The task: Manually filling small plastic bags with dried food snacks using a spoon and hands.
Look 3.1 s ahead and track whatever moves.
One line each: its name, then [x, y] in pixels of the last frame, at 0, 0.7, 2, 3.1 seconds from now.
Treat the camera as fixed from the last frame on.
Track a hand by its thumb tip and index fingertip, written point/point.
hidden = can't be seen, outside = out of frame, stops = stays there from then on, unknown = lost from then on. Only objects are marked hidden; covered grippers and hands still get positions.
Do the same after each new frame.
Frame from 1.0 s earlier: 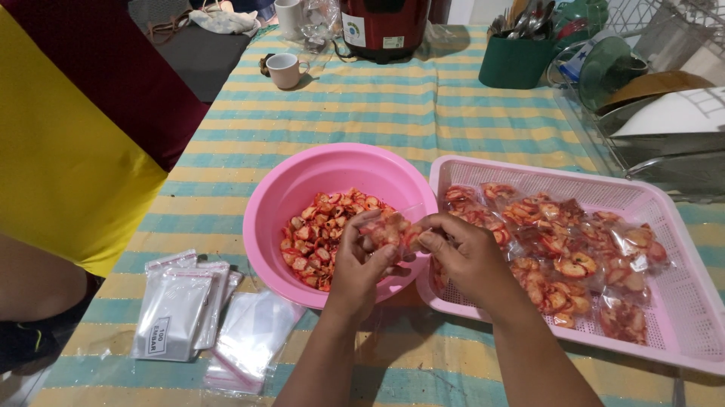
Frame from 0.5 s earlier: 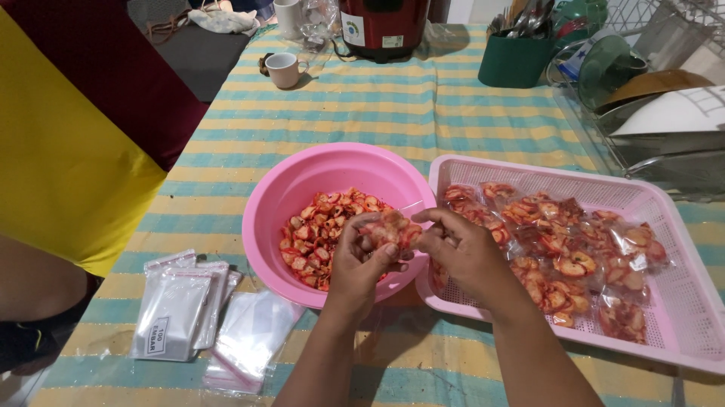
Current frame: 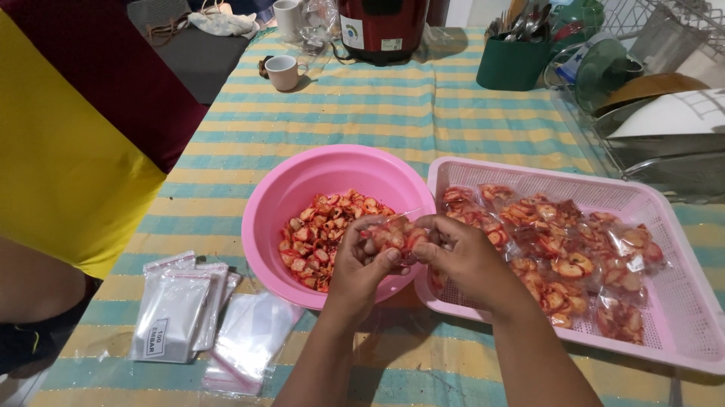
left hand: [393, 250]/[380, 217] [382, 242]/[383, 213] [375, 240]/[371, 209] outside
right hand: [413, 249]/[409, 227] [435, 234]/[418, 217] [608, 360]/[608, 372] [420, 394]/[423, 392]

